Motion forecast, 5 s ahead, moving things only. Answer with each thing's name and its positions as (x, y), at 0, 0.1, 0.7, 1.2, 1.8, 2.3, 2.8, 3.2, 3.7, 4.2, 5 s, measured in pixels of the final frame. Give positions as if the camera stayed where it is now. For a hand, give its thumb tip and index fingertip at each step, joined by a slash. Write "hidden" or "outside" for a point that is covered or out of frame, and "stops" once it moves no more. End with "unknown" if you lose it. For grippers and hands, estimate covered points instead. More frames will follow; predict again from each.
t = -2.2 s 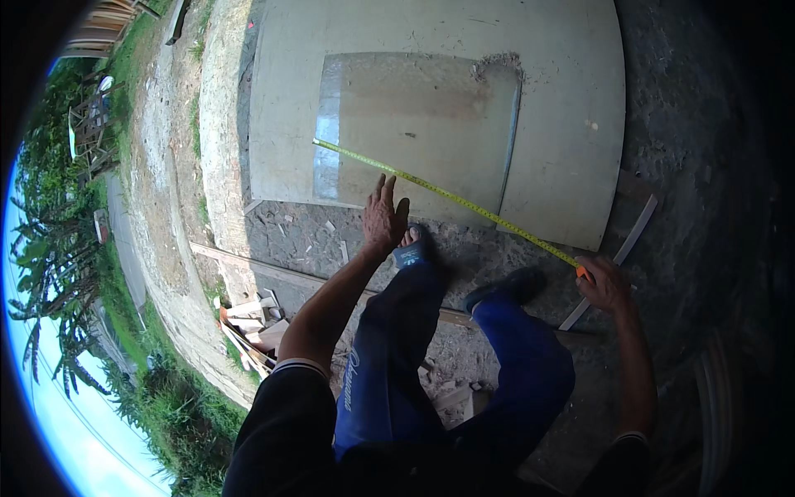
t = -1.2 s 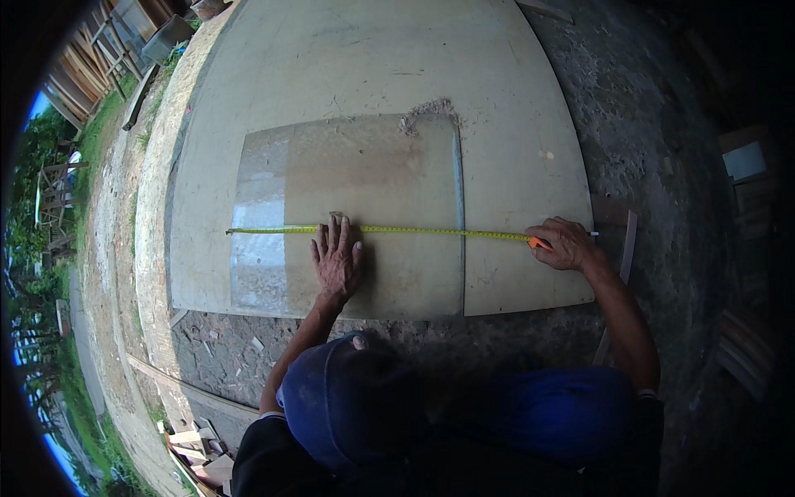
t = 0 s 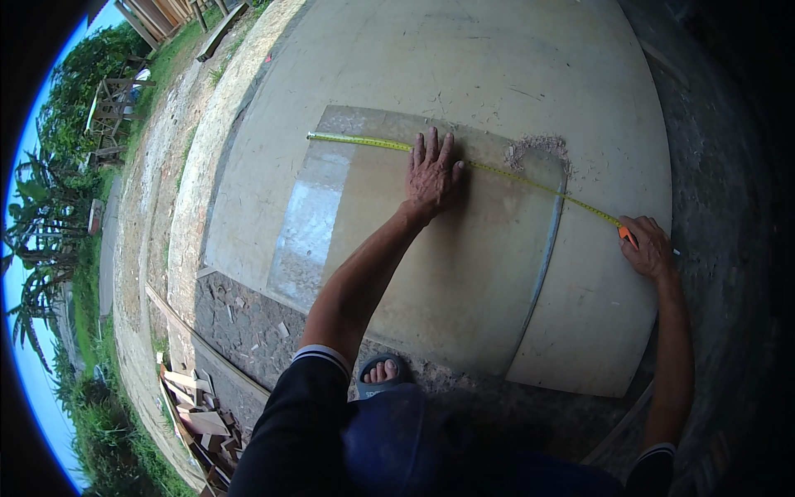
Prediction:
purple marker pen: (674, 251) (677, 251) (677, 246) (671, 252) (611, 264) (608, 266) (624, 252) (587, 213) (575, 206) (574, 205) (570, 203)
white marker cap: hidden hidden hidden hidden (630, 229) (605, 254) (597, 260) stops
left hand: (462, 164)/(447, 134) (466, 161)/(453, 131) (478, 165)/(464, 136) stops
right hand: (627, 244)/(626, 219) (629, 241)/(628, 216) (624, 238)/(624, 208) (621, 230)/(631, 199) (622, 224)/(606, 222) (603, 265)/(605, 269) (625, 258)/(631, 233) (580, 211)/(573, 194) (557, 193)/(557, 198) stops

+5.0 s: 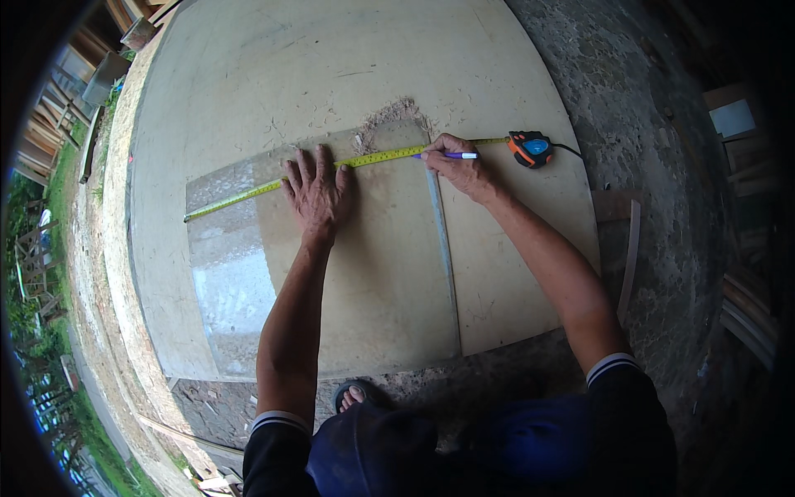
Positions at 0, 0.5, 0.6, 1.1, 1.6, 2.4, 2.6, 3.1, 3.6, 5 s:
orange and blue tape measure: (530, 148) (530, 148) (530, 148) (524, 146) (535, 217) (536, 320) (536, 314) (540, 321) (553, 314) (553, 314)
purple marker pen: (447, 155) (449, 156) (451, 154) (513, 145) (540, 203) (553, 297) (549, 295) (541, 305) (528, 324) (470, 323)
right hand: (424, 157)/(427, 158) (425, 158)/(428, 159) (426, 156)/(429, 158) (509, 158)/(505, 128) (542, 213)/(523, 188) (554, 305)/(539, 284) (548, 306)/(535, 284) (533, 312)/(530, 289) (514, 321)/(515, 303) (458, 323)/(458, 320)

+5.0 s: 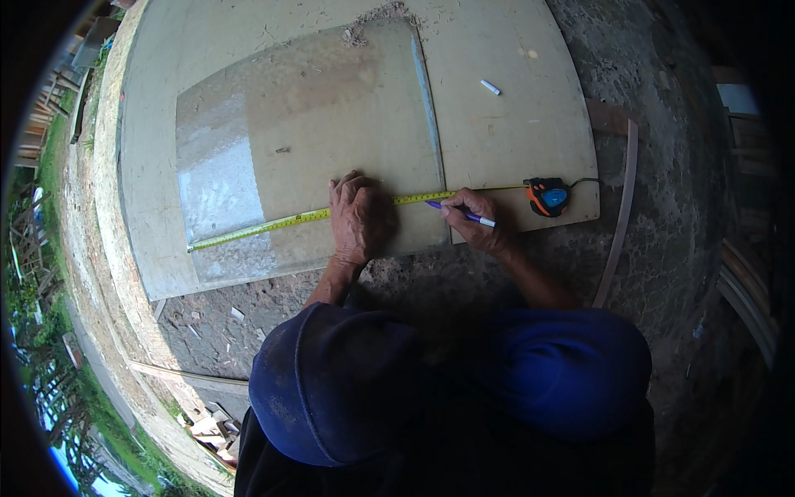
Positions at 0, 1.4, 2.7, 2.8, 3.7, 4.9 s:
orange and blue tape measure: (547, 196) (535, 199) (575, 148) stops
purple marker pen: (461, 212) (534, 192) (596, 205) (604, 211) (675, 166) (489, 259)
long pinkish wooden strip: (621, 230) (621, 230) (621, 230) (621, 230) (677, 137) (494, 125)
left hand: (386, 205)/(381, 191) (368, 200)/(361, 193) (385, 120)/(375, 89) (377, 114)/(365, 86) (490, 27)/(490, 27) (396, 23)/(409, 40)
right hand: (448, 211)/(448, 209) (525, 217)/(522, 180) (596, 181)/(614, 167) (604, 199)/(620, 184) (671, 152)/(657, 144) (465, 248)/(500, 217)

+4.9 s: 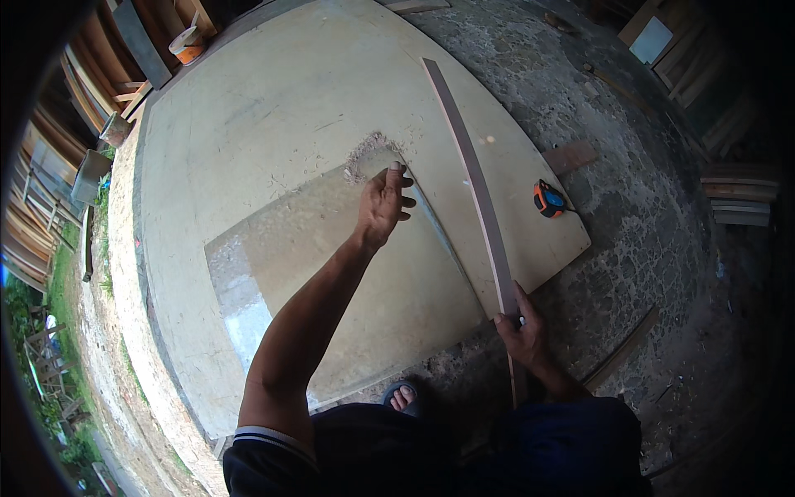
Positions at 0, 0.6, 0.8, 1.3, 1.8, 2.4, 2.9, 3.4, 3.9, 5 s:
purple marker pen: (522, 319) (507, 336) (472, 340) (477, 360) (479, 351) stops
long pinkish wooden strip: (488, 217) (453, 220) (414, 247) (410, 266) (418, 261) stops
left hand: (390, 160)/(399, 168) (296, 190)/(295, 183) (365, 206)/(351, 192) (371, 213)/(371, 204) (386, 216)/(382, 208) (394, 226)/(376, 203) (403, 226)/(382, 204) unknown
right hand: (500, 319)/(517, 284) (486, 337)/(499, 294) (456, 342)/(468, 303) (465, 359)/(464, 349) (466, 351)/(464, 345) stops

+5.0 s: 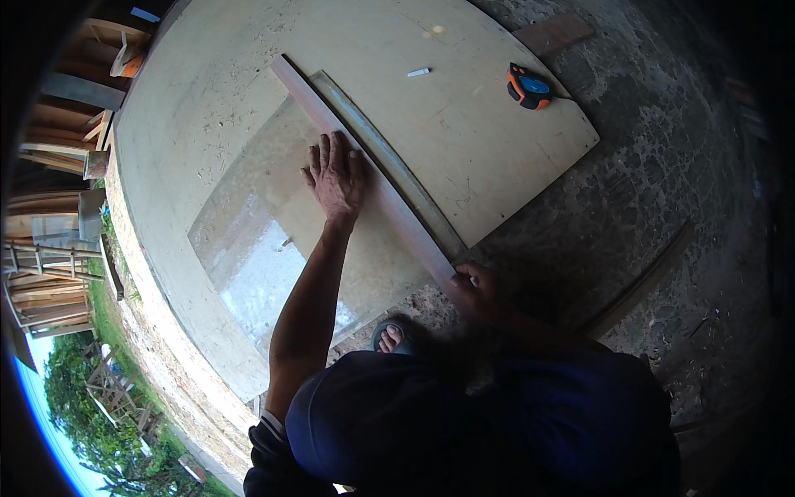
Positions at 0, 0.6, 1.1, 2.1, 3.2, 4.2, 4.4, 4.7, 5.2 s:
purple marker pen: (472, 280) (472, 279) (472, 279) (473, 279) hidden (503, 122) stops
long pinkish wooden strip: (380, 186) (380, 186) (379, 185) (380, 182) (378, 180) (336, 146) (330, 141) (324, 125) (372, 170)
right hand: (456, 279)/(454, 273) (453, 279)/(453, 273) (455, 280)/(454, 273) (454, 280)/(455, 273) (480, 130)/(467, 103) unknown

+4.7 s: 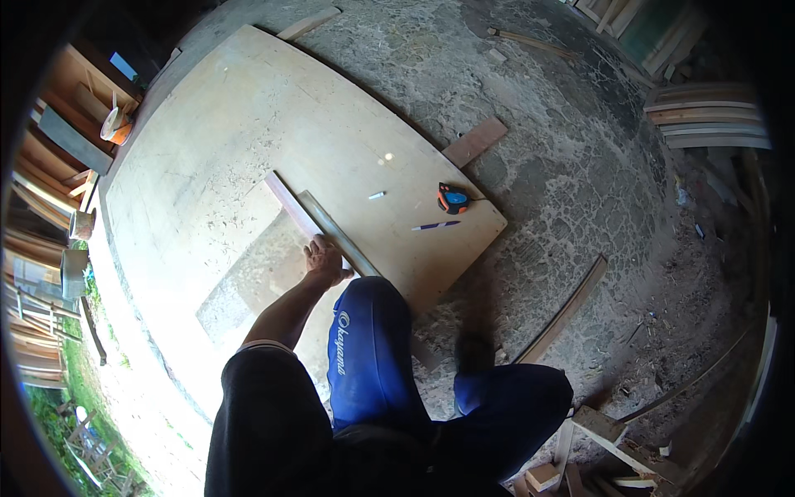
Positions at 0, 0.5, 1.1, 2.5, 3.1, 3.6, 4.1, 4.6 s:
long pinkish wooden strip: (316, 234) (354, 268) (368, 281) (361, 272) (359, 259) stops
metal glass cutter: hidden (651, 271) (451, 336) (377, 267) (340, 216) (332, 211) stops
left hand: (351, 276)/(327, 244) (363, 275)/(337, 240) (361, 274)/(333, 235) (365, 277)/(337, 237) (372, 275)/(342, 239) stops
right hand: (726, 429)/(719, 432) (649, 285)/(648, 274) (433, 332)/(433, 326) (360, 262)/(361, 256) (320, 211)/(319, 205) (314, 206)/(316, 201) stops

